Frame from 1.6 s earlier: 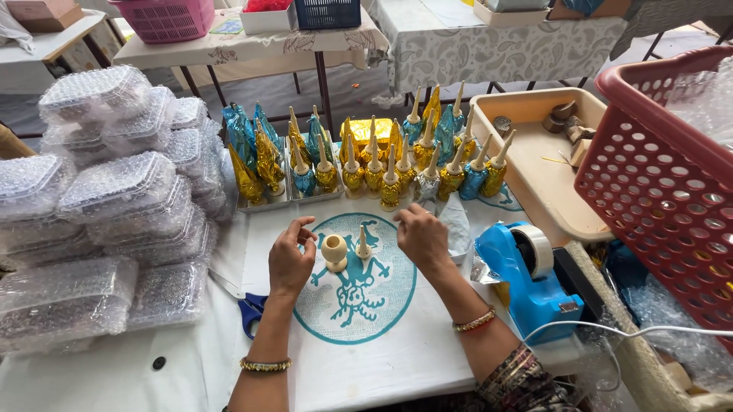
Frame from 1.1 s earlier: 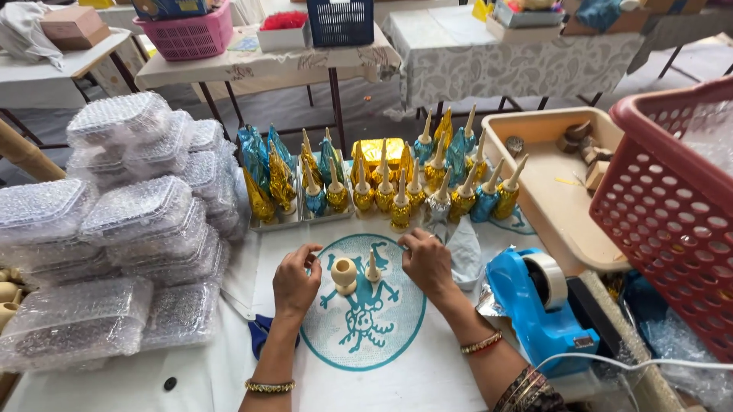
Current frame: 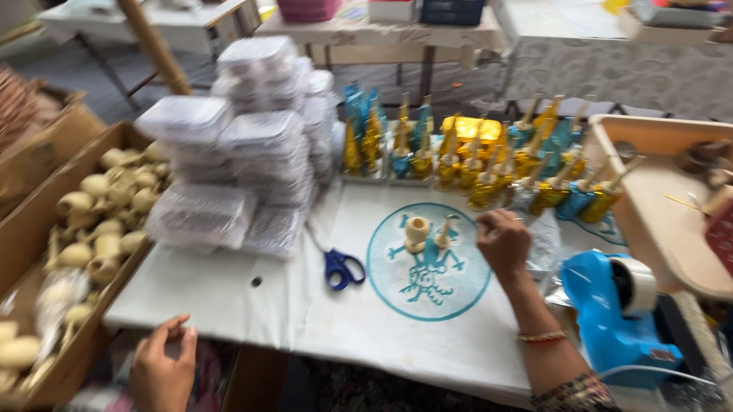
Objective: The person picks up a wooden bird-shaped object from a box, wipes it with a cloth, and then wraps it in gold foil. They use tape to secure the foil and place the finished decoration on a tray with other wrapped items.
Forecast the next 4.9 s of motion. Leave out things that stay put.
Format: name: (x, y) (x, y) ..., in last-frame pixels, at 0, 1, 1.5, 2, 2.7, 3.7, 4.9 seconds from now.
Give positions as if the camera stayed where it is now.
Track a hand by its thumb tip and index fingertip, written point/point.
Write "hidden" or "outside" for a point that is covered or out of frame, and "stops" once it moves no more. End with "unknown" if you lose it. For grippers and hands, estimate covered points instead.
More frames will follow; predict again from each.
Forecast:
gold and silver foil sheet: hidden hidden hidden hidden hidden (663, 330) (462, 322)
left hand: (190, 331)/(185, 320) (222, 358)/(220, 350) unknown
right hand: (489, 220)/(481, 222) (462, 343)/(458, 334) (471, 344)/(470, 341) outside (727, 325)/(717, 306) (598, 301)/(591, 297) (444, 357)/(439, 324)

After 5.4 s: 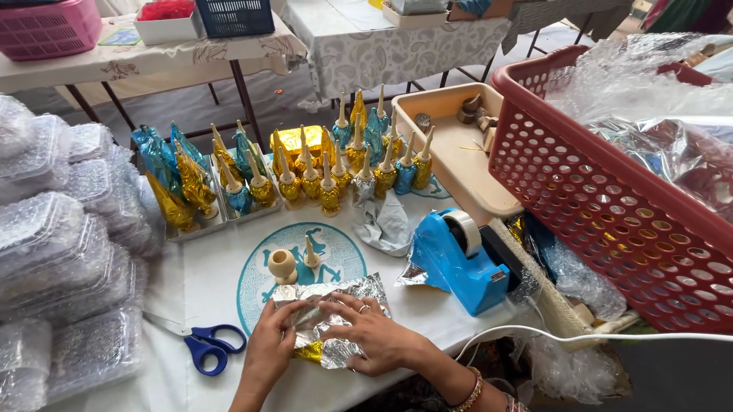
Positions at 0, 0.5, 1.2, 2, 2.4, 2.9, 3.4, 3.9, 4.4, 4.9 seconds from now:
small wooden goblet: (283, 265) (283, 265) (283, 265) (283, 265) (293, 235) (336, 301) (337, 303) (358, 282) (344, 304) (348, 301)
gold and silver foil sheet: (334, 317) (324, 315) (328, 319) (328, 318) (323, 315) (329, 330) (341, 342) (324, 316) (327, 314) (330, 302)
pointed wooden lid: (310, 255) (310, 255) (310, 255) (325, 236) stops
left hand: (293, 329)/(304, 299) (325, 340)/(331, 328) (326, 362)/(330, 320) (327, 358)/(335, 325) (327, 353)/(333, 320) (344, 340)/(315, 315) (326, 382)/(325, 333) (348, 357)/(330, 315) (353, 353)/(321, 315) (351, 345)/(346, 304)
right hand: (351, 366)/(326, 344) (343, 376)/(319, 325) (333, 303)/(319, 272) (320, 239)/(323, 225) (281, 256)/(288, 224) (331, 314)/(331, 280) (337, 323)/(329, 292) (351, 302)/(350, 264) (347, 324)/(338, 291) (360, 321)/(347, 283)

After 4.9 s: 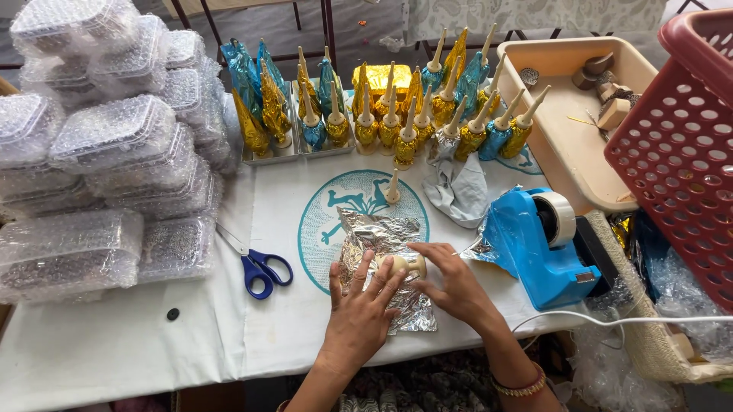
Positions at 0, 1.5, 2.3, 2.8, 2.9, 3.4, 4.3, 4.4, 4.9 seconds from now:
gold and silver foil sheet: (386, 263) (384, 247) (380, 245) (379, 251) (378, 251) (380, 251) (375, 247) (374, 248) (380, 258)
left hand: (399, 310)/(403, 269) (396, 271)/(397, 270) (390, 280)/(397, 269) (385, 274)/(395, 261) (387, 274)/(396, 262) (385, 272)/(397, 259) (393, 268)/(393, 249) (393, 270)/(393, 240) (397, 274)/(385, 254)
right hand: (413, 289)/(408, 248) (399, 287)/(407, 259) (400, 273)/(405, 258) (405, 234)/(405, 217) (398, 228)/(401, 207) (390, 237)/(393, 231) (395, 255)/(398, 256) (392, 259)/(397, 257) (393, 269)/(393, 265)

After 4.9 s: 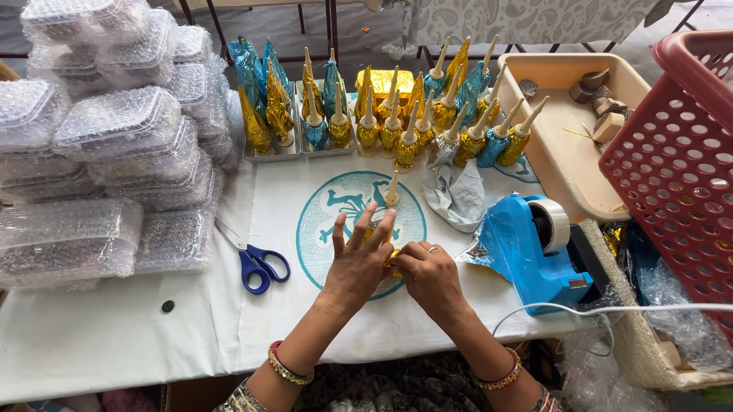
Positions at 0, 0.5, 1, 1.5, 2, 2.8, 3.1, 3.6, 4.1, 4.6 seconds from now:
left hand: (396, 271)/(385, 251) (366, 250)/(381, 248) (360, 234)/(391, 212) (351, 242)/(367, 231) (386, 265)/(395, 253) (389, 264)/(400, 253) (388, 262)/(400, 252) (389, 260)/(393, 255) (391, 257)/(394, 253) (396, 264)/(398, 246)
right hand: (392, 265)/(393, 261) (394, 267)/(393, 259) (395, 269)/(393, 258) (395, 268)/(393, 257) (448, 246)/(441, 240) (444, 255)/(419, 250) (405, 270)/(401, 236) (406, 259)/(404, 257) (400, 266)/(402, 252) (399, 260)/(401, 246)

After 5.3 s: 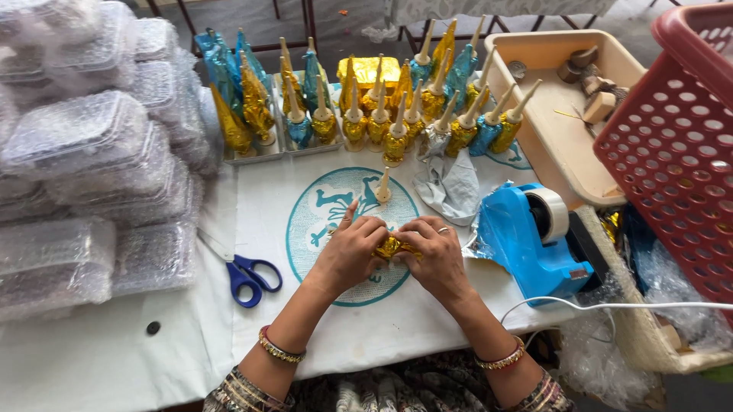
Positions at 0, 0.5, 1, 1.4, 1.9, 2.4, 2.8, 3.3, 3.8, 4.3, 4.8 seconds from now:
right hand: (397, 256)/(394, 235) (411, 260)/(409, 239) (615, 270)/(613, 259) (571, 253)/(572, 256) (578, 266)/(594, 233) (580, 286)/(605, 262) (591, 291)/(607, 269) (408, 263)/(405, 260) (399, 239)/(397, 234) (400, 237)/(400, 228) (408, 241)/(400, 239)

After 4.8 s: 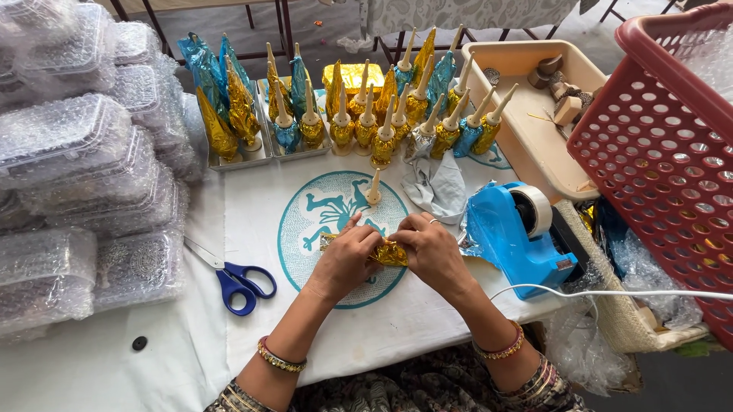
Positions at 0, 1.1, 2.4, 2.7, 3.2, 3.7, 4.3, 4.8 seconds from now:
gold and silver foil sheet: (385, 252) (387, 249) (371, 215) (371, 229) (372, 222) (371, 219) (359, 220) (366, 219)
left hand: (381, 266)/(380, 246) (383, 267)/(389, 241) (367, 234)/(361, 221) (370, 234)/(362, 225) (368, 231)/(363, 221) (368, 232)/(360, 207) (351, 221)/(350, 221) (371, 233)/(350, 205)
right hand: (401, 243)/(393, 241) (401, 261)/(405, 232) (362, 241)/(378, 211) (370, 240)/(376, 216) (383, 230)/(389, 210) (380, 231)/(388, 206) (359, 253)/(365, 208) (357, 254)/(365, 224)

